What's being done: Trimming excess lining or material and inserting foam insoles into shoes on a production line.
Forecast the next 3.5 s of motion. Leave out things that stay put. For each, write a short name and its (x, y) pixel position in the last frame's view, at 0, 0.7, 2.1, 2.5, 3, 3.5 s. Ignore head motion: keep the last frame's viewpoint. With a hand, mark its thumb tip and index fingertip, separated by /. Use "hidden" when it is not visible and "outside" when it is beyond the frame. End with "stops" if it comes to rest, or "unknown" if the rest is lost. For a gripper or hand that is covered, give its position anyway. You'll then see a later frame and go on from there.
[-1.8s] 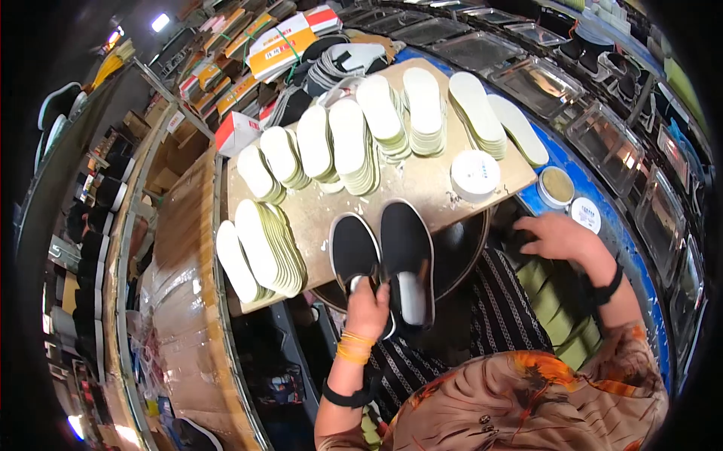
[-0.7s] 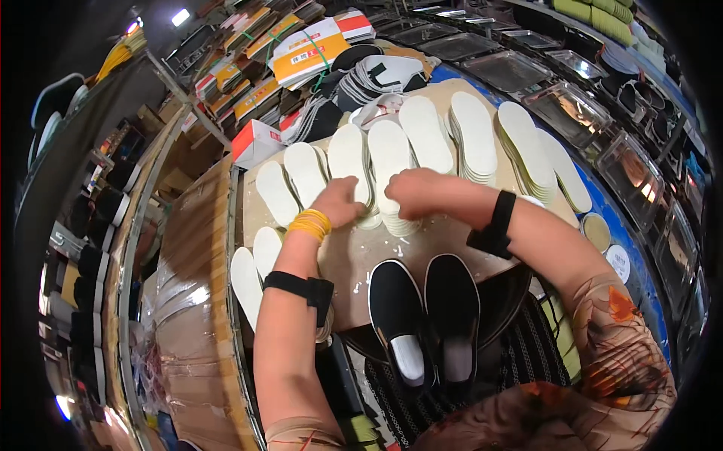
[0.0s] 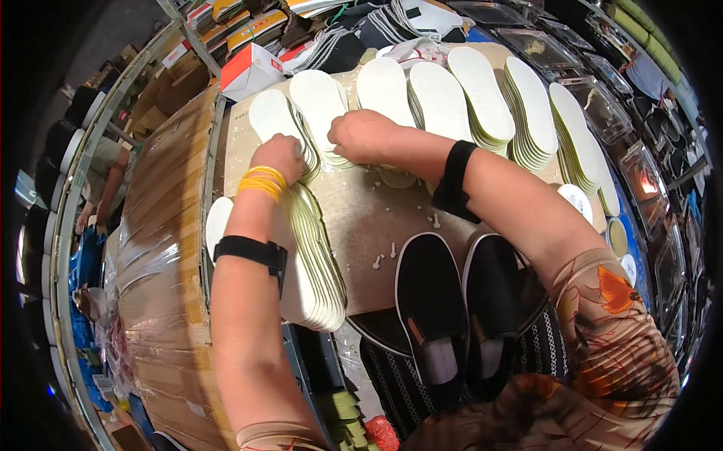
pair of black slip-on shoes: (463, 310) (463, 310) (463, 310) (476, 311) (466, 301) (474, 298)
white and green foam insole: (275, 124) (352, 392) (492, 408) (454, 361) (435, 323) (440, 360)
white and green foam insole: (319, 108) (578, 297) (528, 347) (513, 333) (502, 328) (482, 309)
left hand: (299, 158)/(294, 151) (236, 433)/(256, 425) (462, 450)/(480, 432) (443, 385)/(448, 365) (439, 365)/(435, 353) (458, 347)/(448, 328)
right hand: (345, 146)/(345, 146) (652, 251)/(644, 244) (500, 403)/(496, 396) (490, 378)/(482, 371) (514, 365)/(506, 359) (489, 347)/(480, 334)

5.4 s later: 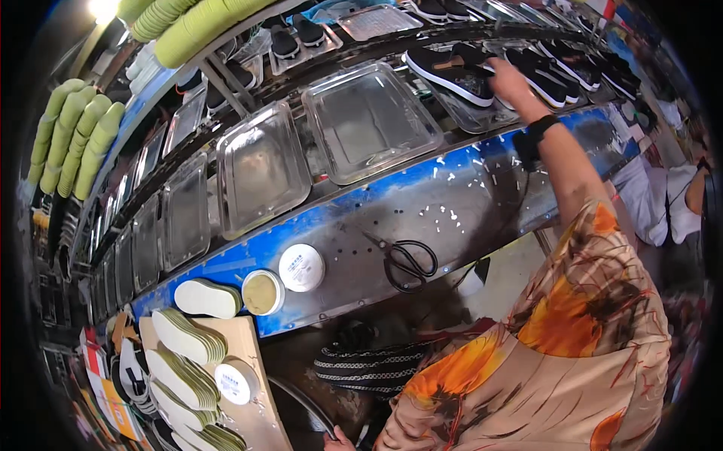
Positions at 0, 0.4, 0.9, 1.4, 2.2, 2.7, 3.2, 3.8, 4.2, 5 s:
pair of black slip-on shoes with tan tabs: (454, 72) (461, 83) (420, 66) outside outside outside outside outside outside outside
large black scissors: (400, 259) (400, 259) (400, 259) (400, 259) (397, 250) (379, 251) outside outside outside (378, 239)
left hand: (339, 426)/(338, 435) (333, 427)/(330, 435) (316, 429)/(310, 424) outside outside outside outside outside outside outside
right hand: (488, 80)/(482, 68) (477, 89)/(475, 73) (435, 42)/(424, 43) outside (413, 251)/(405, 223) (385, 240)/(364, 225) outside outside outside (381, 226)/(371, 206)

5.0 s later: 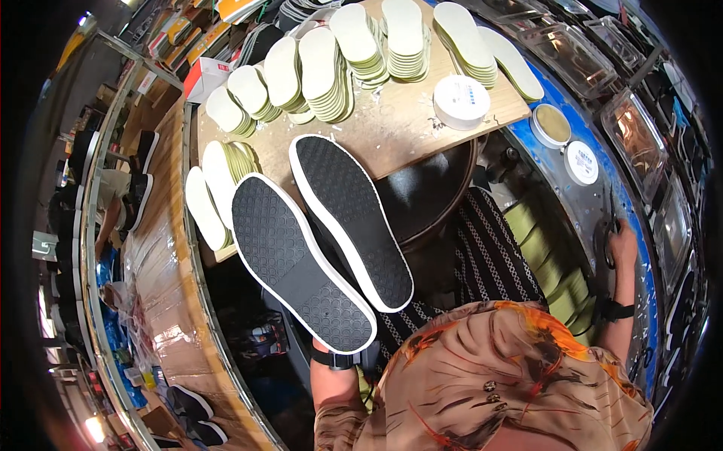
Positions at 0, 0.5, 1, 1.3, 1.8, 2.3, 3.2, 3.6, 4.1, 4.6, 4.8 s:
pair of black slip-on shoes with tan tabs: (324, 242) (362, 206) (424, 173) (424, 173) (424, 173) (424, 173) (360, 195) (367, 191) (368, 195) (303, 257) (206, 284)
white and green foam insole: (463, 35) (463, 35) (463, 35) (465, 30) (461, 29) (283, 145) (339, 231) (341, 211) (356, 247) hidden hidden
white and green foam insole: (512, 64) (512, 64) (512, 64) (504, 59) (504, 60) (542, 84) (399, 235) (397, 213) (396, 218) hidden hidden
left hand: (329, 287)/(337, 273) (340, 226)/(333, 222) (423, 92)/(412, 80) (485, 79)/(477, 53) (472, 60)/(470, 51) (181, 164)/(195, 157) (348, 264)/(350, 243) (357, 254)/(356, 243) (374, 238)/(354, 225) (277, 300)/(259, 260) (180, 292)/(179, 286)
right hand: (612, 231)/(620, 219) (571, 171)/(569, 151) (497, 65)/(485, 54) (529, 104)/(520, 86) (528, 103)/(523, 96) (615, 95)/(607, 70) (431, 280)/(405, 278) (416, 256)/(413, 254) (420, 255)/(414, 244) (486, 206)/(479, 192) (474, 213)/(465, 199)

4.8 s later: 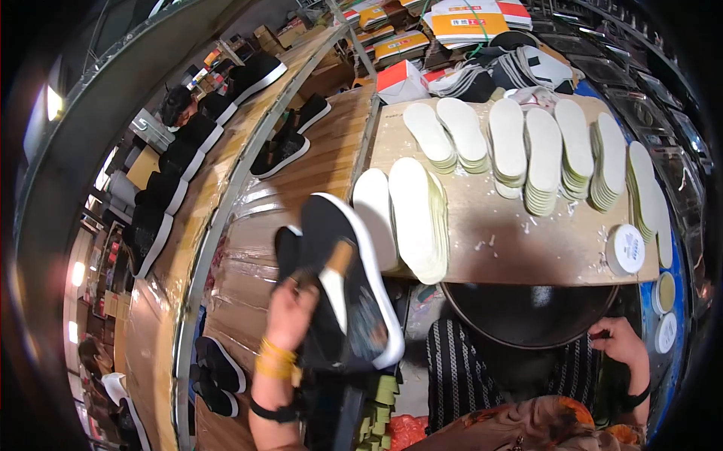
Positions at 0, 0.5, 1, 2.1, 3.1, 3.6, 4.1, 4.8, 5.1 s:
pair of black slip-on shoes with tan tabs: (333, 288) (268, 188) stops
pair of black shoes with orange soles: hidden hidden hidden hidden hidden hidden (531, 300) (524, 295) (504, 317)
large black scissors: hidden hidden hidden hidden (651, 402) (651, 402) (651, 402) (654, 392) (658, 375)
pair of black shoes with white soles: (218, 375) (218, 375) (221, 375) (196, 433) hidden hidden hidden hidden hidden
left hand: (311, 287)/(307, 276) (344, 217)/(342, 204) (227, 385)/(199, 377) (212, 405)/(193, 399) (559, 366)/(569, 354) (560, 359)/(567, 340) (487, 295)/(469, 279) (519, 305)/(498, 311) (487, 335)/(488, 321)
right hand: (595, 347)/(595, 333) (588, 341)/(588, 326) (564, 338)/(561, 321) (569, 354)/(570, 336) unknown

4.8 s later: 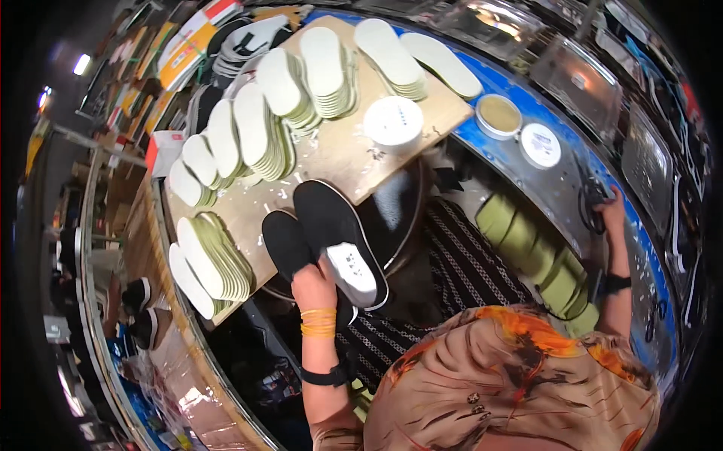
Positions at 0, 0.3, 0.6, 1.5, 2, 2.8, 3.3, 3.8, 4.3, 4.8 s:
pair of black shoes with orange soles: (325, 246) (309, 283) (328, 329) (295, 300) (288, 294) (253, 339) outside outside hidden outside
large black scissors: (591, 197) (561, 195) (383, 259) (432, 276) (381, 290) (374, 270) (333, 334) (346, 317) (333, 326) (342, 329)
left hand: (325, 259)/(316, 276) (303, 309)/(299, 296) (313, 351)/(307, 331) (283, 317)/(297, 300) (299, 307)/(312, 289) (254, 388)/(253, 387) unknown
right hand: (600, 202)/(611, 182) (556, 188)/(545, 170) (405, 282)/(377, 240) (435, 297)/(421, 268) (408, 306)/(394, 278) (370, 295)/(356, 260) (348, 342)/(326, 314) (361, 326)/(339, 301) (350, 328)/(328, 305) (357, 332)/(335, 309)

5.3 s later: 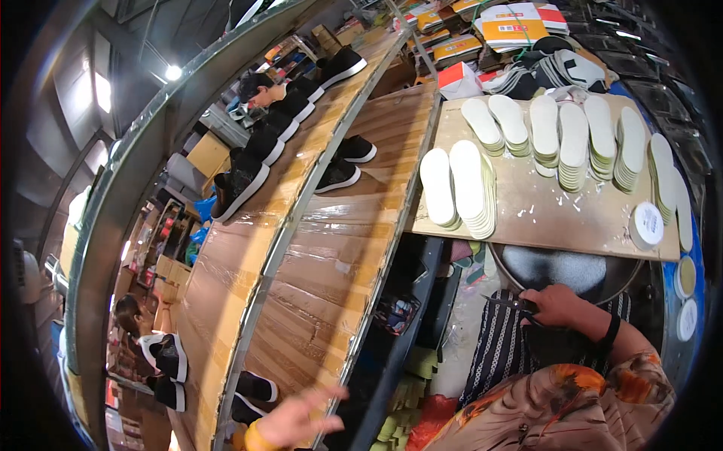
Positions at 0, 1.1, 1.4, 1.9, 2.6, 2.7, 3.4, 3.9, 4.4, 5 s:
large black scissors: (517, 306) (545, 267) (566, 259) (630, 286) (618, 296) (617, 295) (657, 362) hidden (614, 411) (591, 409)
row of black shoes with white soles: (278, 124) (278, 124) (278, 124) (278, 124) (304, 92) (309, 84) hidden hidden hidden hidden
left hand: (332, 424)/(335, 394) (297, 96)/(280, 77) (350, 76)/(347, 64) (204, 198)/(205, 190) (271, 145)/(252, 156) (280, 134)/(261, 147) (527, 279)/(533, 264) (576, 310)/(583, 289) (586, 308)/(592, 282) (570, 310)/(574, 290)
right hand: (524, 324)/(528, 299) (542, 276)/(544, 266) (564, 270)/(569, 257) (629, 297)/(630, 278) (615, 302)/(616, 286) (615, 302)/(616, 284) (628, 328)/(621, 307) unknown

